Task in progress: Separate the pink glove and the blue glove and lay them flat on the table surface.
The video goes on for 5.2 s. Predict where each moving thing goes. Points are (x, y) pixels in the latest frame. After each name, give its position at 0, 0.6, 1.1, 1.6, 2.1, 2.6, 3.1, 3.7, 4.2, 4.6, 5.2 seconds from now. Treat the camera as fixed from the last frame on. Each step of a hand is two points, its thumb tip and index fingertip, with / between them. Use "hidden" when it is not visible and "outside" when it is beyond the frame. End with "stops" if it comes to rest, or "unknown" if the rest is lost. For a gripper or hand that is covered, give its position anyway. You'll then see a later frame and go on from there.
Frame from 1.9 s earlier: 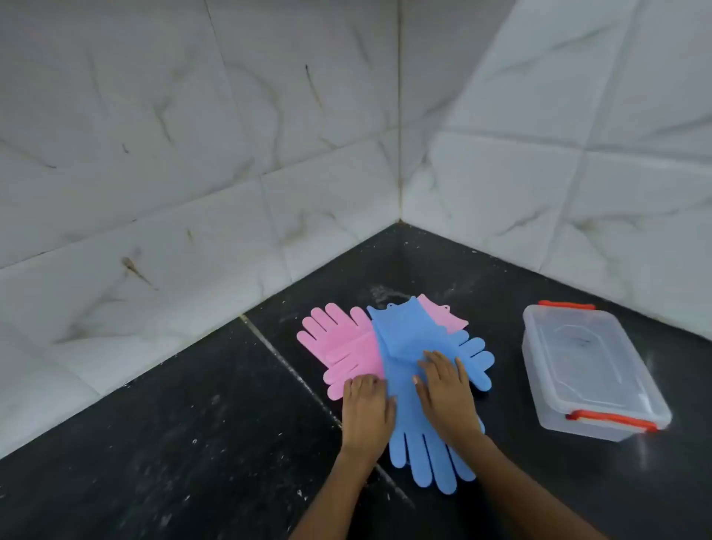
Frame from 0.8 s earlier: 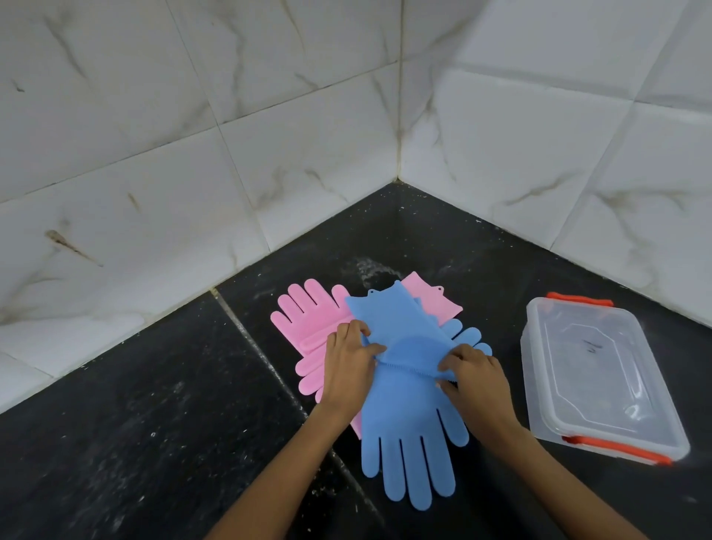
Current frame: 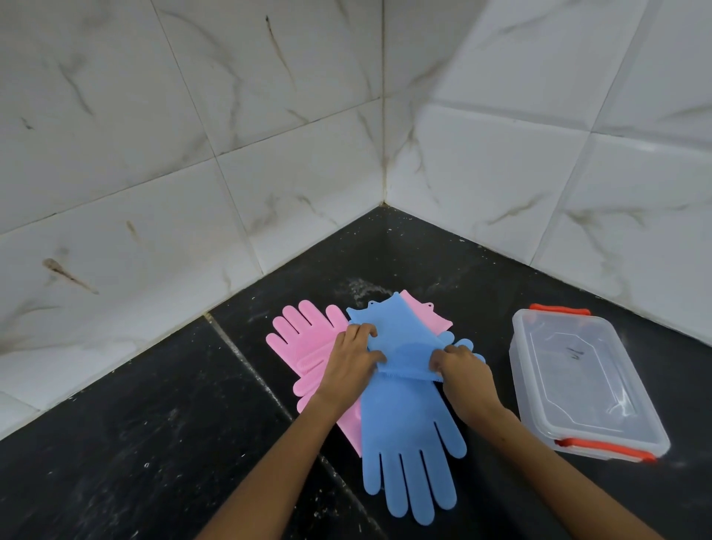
pink silicone glove: (323, 365) (323, 365) (335, 357) (343, 357) (356, 356) (335, 375) (334, 341) (363, 308) (364, 336) (356, 360) (340, 352)
pink silicone glove: (309, 337) (309, 337) (309, 337) (309, 337) (309, 337) (309, 337) (309, 337) (309, 337) (309, 337) (309, 337) (340, 414)
blue silicone glove: (407, 345) (417, 373) (404, 380) (408, 384) (406, 387) (423, 390) stops
left hand: (376, 369)/(382, 363) (388, 392)/(392, 371) (323, 361)/(323, 350) (321, 361)/(322, 357) (316, 367)/(289, 363) (313, 367)/(308, 362) (337, 350)/(311, 337) (341, 304)/(351, 318) (321, 305)/(329, 314) (303, 328)/(300, 325) (324, 364)/(318, 361)
right hand: (443, 370)/(432, 361) (446, 341)/(438, 329) (426, 354)/(414, 353) (380, 353)/(369, 354) (429, 360)/(418, 355) (330, 354)/(316, 341) (353, 309)/(348, 306) (382, 266)/(375, 257) (373, 266)/(373, 264) (355, 323)/(353, 312) (348, 375)/(355, 379)

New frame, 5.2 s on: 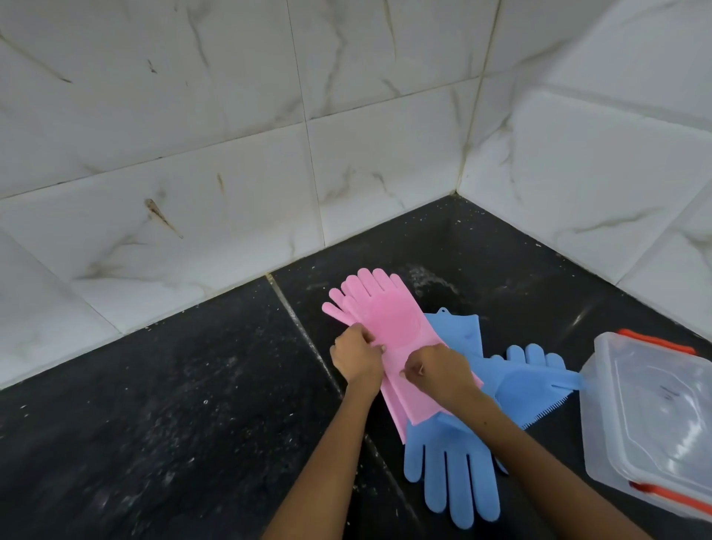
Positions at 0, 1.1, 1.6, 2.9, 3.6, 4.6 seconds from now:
pink silicone glove: (398, 337) (354, 339) stops
pink silicone glove: (389, 399) (325, 331) stops
blue silicone glove: (517, 387) (493, 391) (517, 402) (484, 405) (464, 406) (539, 400)
blue silicone glove: (445, 434) (445, 434) (445, 434) (445, 434) (445, 434) (496, 451)
left hand: (378, 346)/(373, 342) (430, 374)/(424, 369) (452, 407)/(463, 400) (453, 439)/(438, 454) (411, 375)/(423, 371) (433, 449)/(432, 443)
right hand: (402, 362)/(407, 368) (487, 372)/(479, 369) (528, 395)/(515, 374) (489, 331)/(472, 326) (491, 363)/(495, 370) (495, 406)/(480, 399)

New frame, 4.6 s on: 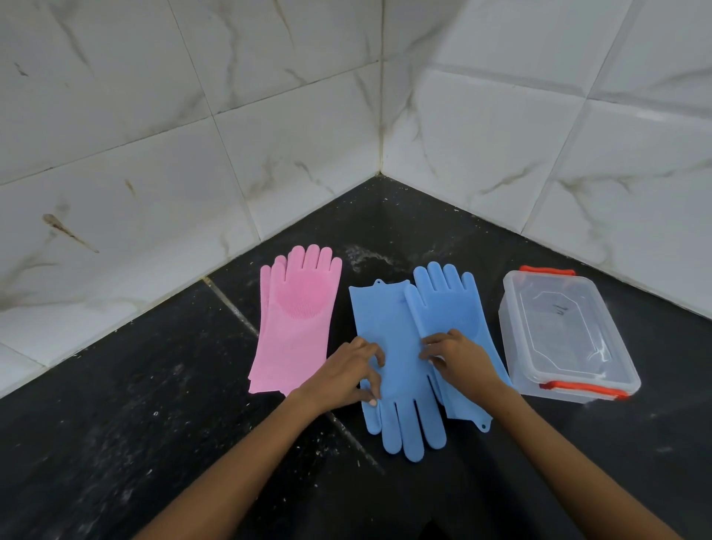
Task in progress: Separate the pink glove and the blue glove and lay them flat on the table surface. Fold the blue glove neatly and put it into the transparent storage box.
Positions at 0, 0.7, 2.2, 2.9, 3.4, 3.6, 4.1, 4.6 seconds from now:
blue silicone glove: (395, 362) (432, 329) (388, 343) (390, 356) (382, 354) (385, 352) (376, 425) (376, 425)
left hand: (383, 401)/(381, 397) (423, 302)/(419, 304) (354, 360)/(354, 344) (361, 344)/(357, 339) (340, 336)/(348, 325) (382, 331)/(378, 311) (413, 346)/(410, 318) (414, 339)/(409, 312)
right hand: (431, 353)/(420, 351) (436, 347)/(444, 320) (418, 343)/(429, 346) (422, 330)/(434, 339) (411, 314)/(411, 312) (425, 315)/(427, 303) (439, 333)/(451, 305) (445, 332)/(460, 306)

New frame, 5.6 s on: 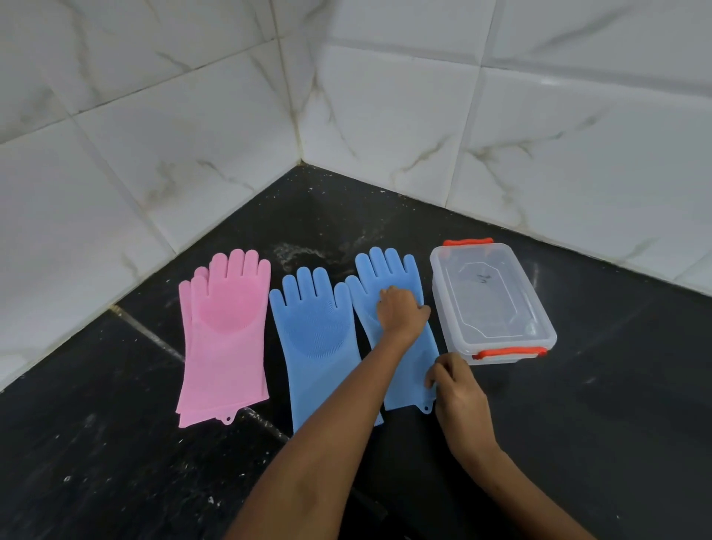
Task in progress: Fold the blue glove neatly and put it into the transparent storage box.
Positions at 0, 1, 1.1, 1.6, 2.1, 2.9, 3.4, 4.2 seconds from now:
blue silicone glove: (397, 332) (324, 356) (323, 354) (317, 346) (330, 344) (353, 340) (354, 352) (357, 358)
blue silicone glove: (320, 351) (320, 351) (320, 351) (320, 351) (320, 351) (320, 351) (320, 351) (357, 444)
left hand: (423, 302)/(415, 312) (279, 342)/(280, 343) (280, 342)/(280, 344) (285, 332)/(277, 344) (293, 333)/(292, 342) (328, 356)/(322, 365) (325, 367)/(319, 379) (336, 386)/(322, 385)
right hand: (442, 387)/(433, 384) (346, 297)/(357, 284) (319, 279)/(326, 261) (339, 314)/(352, 315) (354, 319)/(366, 328) (389, 348)/(390, 344) (391, 367)/(395, 362) (397, 383)/(397, 357)

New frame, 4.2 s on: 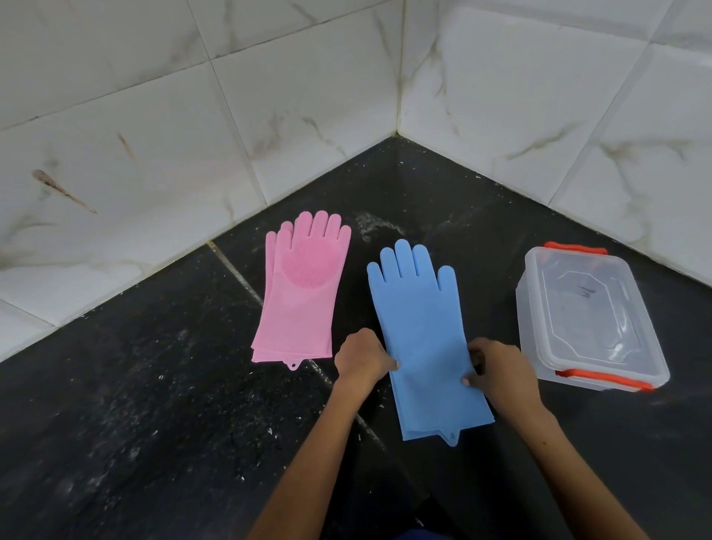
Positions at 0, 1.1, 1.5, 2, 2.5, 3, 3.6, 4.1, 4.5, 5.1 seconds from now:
blue silicone glove: (427, 342) (425, 345) (422, 347) (422, 347) (423, 345) (423, 346) (410, 302) (412, 307) (406, 303) (409, 296)
blue silicone glove: (409, 423) (408, 429) (408, 432) (408, 432) (412, 436) (419, 432) (442, 292) (374, 300) (372, 296) (447, 292)
left hand: (397, 363)/(383, 359) (378, 305)/(378, 282) (415, 321)/(407, 288) (415, 342)/(423, 309) (382, 366)/(394, 349) (382, 367)/(386, 363) (377, 319)/(378, 321) (385, 329)/(383, 335) (381, 321)/(380, 329) (405, 300)/(399, 270)
right hand: (462, 377)/(465, 351) (444, 283)/(451, 266) (423, 332)/(438, 297) (454, 392)/(455, 352) (469, 361)/(446, 338) (467, 357)/(456, 347) (452, 314)/(453, 320) (453, 323)/(458, 320) (407, 308)/(408, 276) (405, 306)/(403, 276)

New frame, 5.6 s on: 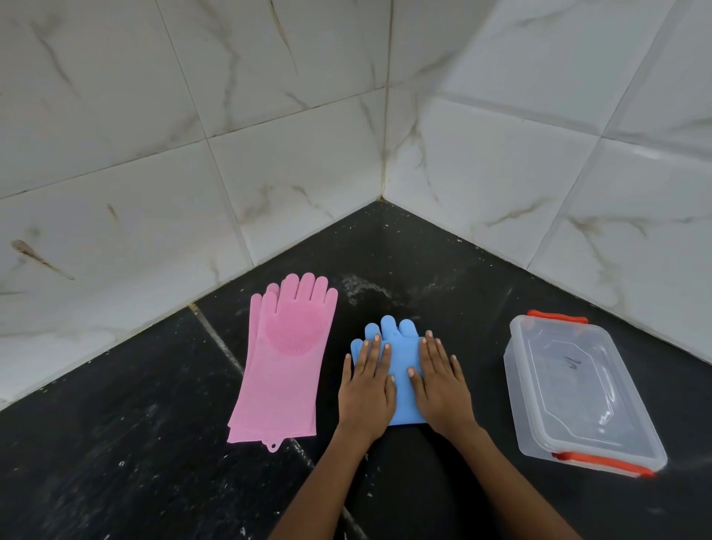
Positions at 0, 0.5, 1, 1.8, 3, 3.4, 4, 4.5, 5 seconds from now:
blue silicone glove: (398, 414) (436, 365) (404, 411) (409, 407) (429, 396) (387, 400) stops
transparent storage box with red latches: (584, 392) (584, 392) (584, 392) (584, 392) (585, 397) (579, 443) (567, 443) (565, 438) (554, 436)
left hand: (391, 376)/(383, 341) (377, 352)/(386, 338) (389, 378)/(375, 362) (393, 390)/(360, 352) (408, 365)/(395, 352) (507, 379)/(501, 339) (556, 416)/(546, 372) (556, 418)/(542, 368) (495, 376)/(482, 346)
right hand: (413, 367)/(426, 334) (396, 415)/(387, 393) (456, 402)/(445, 376) (426, 350)/(430, 329) (518, 400)/(557, 353) (551, 490)/(523, 427) (647, 425)/(656, 399) (624, 403)/(637, 384) (552, 398)/(559, 358)

